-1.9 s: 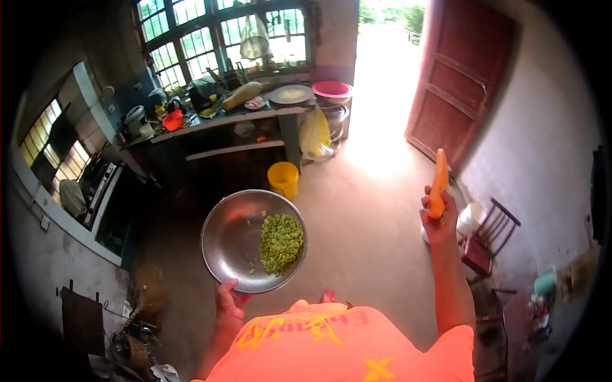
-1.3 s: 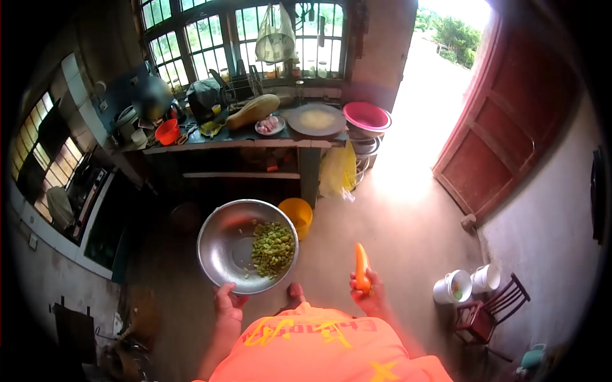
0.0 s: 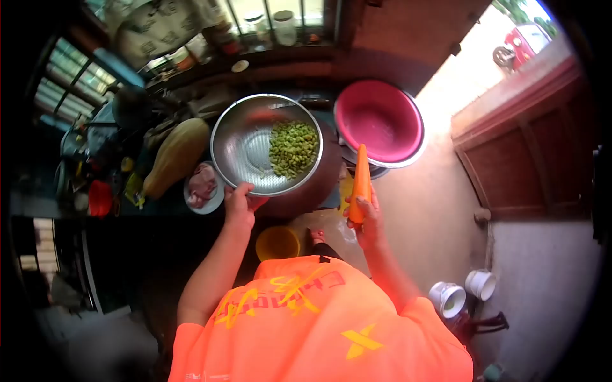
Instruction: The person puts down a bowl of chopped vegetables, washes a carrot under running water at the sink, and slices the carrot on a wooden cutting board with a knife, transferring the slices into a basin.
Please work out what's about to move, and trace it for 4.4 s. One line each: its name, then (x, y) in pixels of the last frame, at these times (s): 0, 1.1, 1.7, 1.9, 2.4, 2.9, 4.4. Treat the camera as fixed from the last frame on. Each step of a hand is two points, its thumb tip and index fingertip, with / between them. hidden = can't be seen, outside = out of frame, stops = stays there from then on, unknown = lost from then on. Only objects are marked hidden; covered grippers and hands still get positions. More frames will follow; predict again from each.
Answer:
steel bowl of chopped green vegetables: (267, 145) (377, 120) (372, 118) stops
carrot: (361, 188) (399, 219) (312, 170) (273, 168) (255, 167) stops
left hand: (251, 184)/(245, 174) (360, 127)/(354, 126) (319, 156)/(324, 167) (271, 153)/(279, 160) (267, 158)/(249, 163) (258, 151)/(240, 144) (272, 190)/(257, 159)
right hand: (361, 200)/(366, 183) (397, 227)/(401, 219) (319, 197)/(325, 167) (327, 208)/(319, 193) (354, 213)/(359, 202) (361, 219)/(365, 210) (337, 222)/(334, 216)

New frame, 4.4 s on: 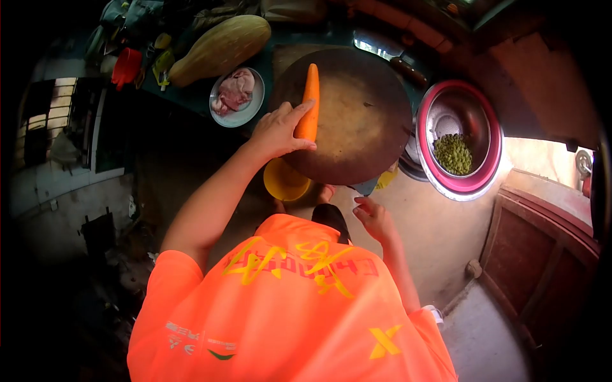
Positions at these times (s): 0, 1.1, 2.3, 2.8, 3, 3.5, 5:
carrot: (309, 107) (301, 116) (158, 336) (162, 354) (171, 357) (180, 367) (164, 370)
left hand: (310, 144)/(311, 101) (296, 143)/(279, 104) (164, 342)/(159, 334) (163, 362)/(163, 358) (172, 366)/(171, 359) (180, 372)/(177, 367) (163, 372)/(160, 367)
right hand: (356, 210)/(357, 201) (345, 195)/(345, 184) (157, 338)/(151, 332) (158, 351)/(163, 349) (164, 355)/(168, 353) (169, 358)/(171, 358) (159, 364)/(160, 364)

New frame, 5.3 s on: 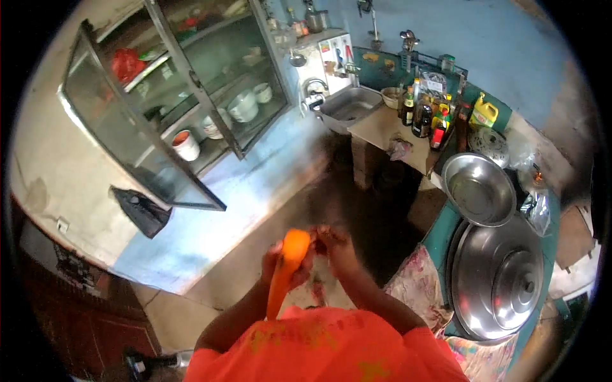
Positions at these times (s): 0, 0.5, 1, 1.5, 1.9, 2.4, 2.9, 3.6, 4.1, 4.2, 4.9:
carrot: (286, 267) (314, 162) (337, 108) (343, 101) (354, 103) (358, 100) (356, 97) (357, 105) (356, 103) (356, 105) (351, 100)
chrome faucet handle: (354, 78) (354, 78) (354, 78) (354, 78) (358, 80) (365, 83) stops
left hand: (274, 246)/(305, 248) (314, 142)/(332, 153) (336, 96)/(345, 102) (340, 92)/(348, 96) (352, 94)/(358, 98) (357, 99)/(363, 100) (356, 100)/(361, 101) (354, 95)/(360, 95) (355, 94)/(361, 95) (354, 92)/(361, 92) (349, 95)/(356, 93)
right hand: (321, 229)/(312, 230) (342, 144)/(337, 148) (352, 102)/(348, 106) (357, 72)/(356, 75) (361, 70)/(358, 74) (359, 92)/(359, 94) (353, 98)/(352, 90) (361, 101)/(364, 104) (359, 96)/(360, 101) (361, 100)/(362, 105) (363, 70)/(363, 72)

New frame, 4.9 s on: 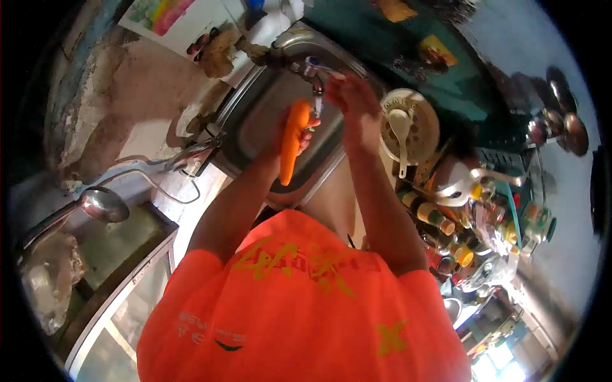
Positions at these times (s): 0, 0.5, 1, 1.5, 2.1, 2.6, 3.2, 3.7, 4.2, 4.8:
carrot: (293, 139) (291, 182) (307, 212) (361, 318) outside outside (368, 378) outside outside outside
chrome faucet handle: (328, 70) (305, 60) (305, 60) hidden hidden hidden hidden hidden hidden hidden
left hand: (286, 106)/(308, 111) (289, 148)/(304, 143) (319, 197)/(321, 177) (375, 323)/(385, 307) outside outside (379, 379)/(381, 373) outside outside outside
right hand: (349, 84)/(343, 73) (349, 169)/(343, 161) (353, 268)/(350, 261) (341, 315)/(341, 311) (304, 367)/(305, 364) (321, 369)/(321, 366) (308, 361)/(307, 360) (332, 376)/(332, 374) (321, 372)/(320, 372) outside

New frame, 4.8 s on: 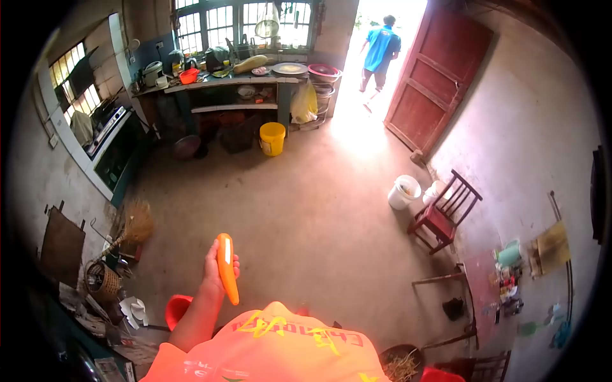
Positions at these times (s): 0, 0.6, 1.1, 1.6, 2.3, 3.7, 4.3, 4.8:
carrot: (228, 267) (266, 169) (297, 113) (297, 85) (289, 74) stops
cleaver: hidden hidden hidden hidden (295, 56) (294, 67) (290, 67) (288, 71)
left hand: (213, 239)/(228, 250) (265, 148)/(269, 155) (297, 97)/(301, 106) (301, 76)/(297, 80) (293, 69)/(287, 70) (291, 74)/(287, 73) stops
right hand: (350, 334)/(348, 335) (374, 235)/(372, 236) (376, 186)/(374, 187) (359, 120)/(358, 122) (317, 68)/(316, 68) (301, 67)/(302, 67) (296, 67)/(297, 67) (295, 73)/(296, 72)

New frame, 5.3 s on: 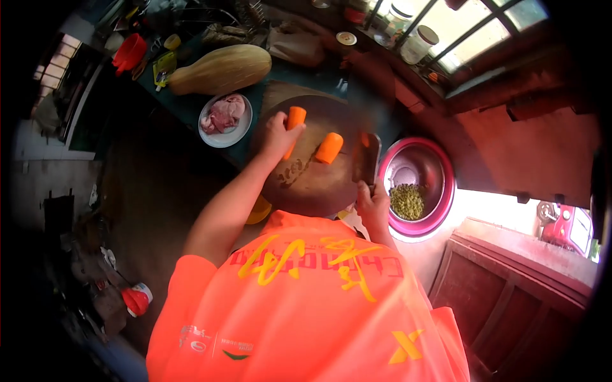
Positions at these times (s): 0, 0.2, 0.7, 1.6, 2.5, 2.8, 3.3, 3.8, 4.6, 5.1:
carrot: (329, 148) (329, 148) (336, 144) (307, 169) (310, 171) (310, 172) (304, 173) (304, 174) (297, 163) (301, 170)
cleaver: (368, 162) (381, 164) (374, 172) (338, 170) (326, 167) (322, 166) (331, 163) (333, 184) (338, 172) (332, 174)
tapered carrot piece: (294, 127) (306, 106) stops
left hand: (304, 126)/(288, 122) (315, 112)/(298, 104) (343, 152)/(335, 132) (313, 164)/(296, 160) (317, 169)/(300, 169) (319, 171)/(302, 171) (303, 174)/(295, 170) (301, 174)/(296, 169) (302, 164)/(294, 156) (293, 174)/(303, 164)
right hand: (360, 183)/(363, 186) (373, 184)/(373, 192) (364, 190)/(368, 198) (342, 196)/(350, 195) (338, 190)/(346, 188) (332, 187)/(339, 184) (334, 189)/(338, 189) (339, 207)/(346, 207) (347, 193)/(355, 192) (341, 195)/(348, 195)

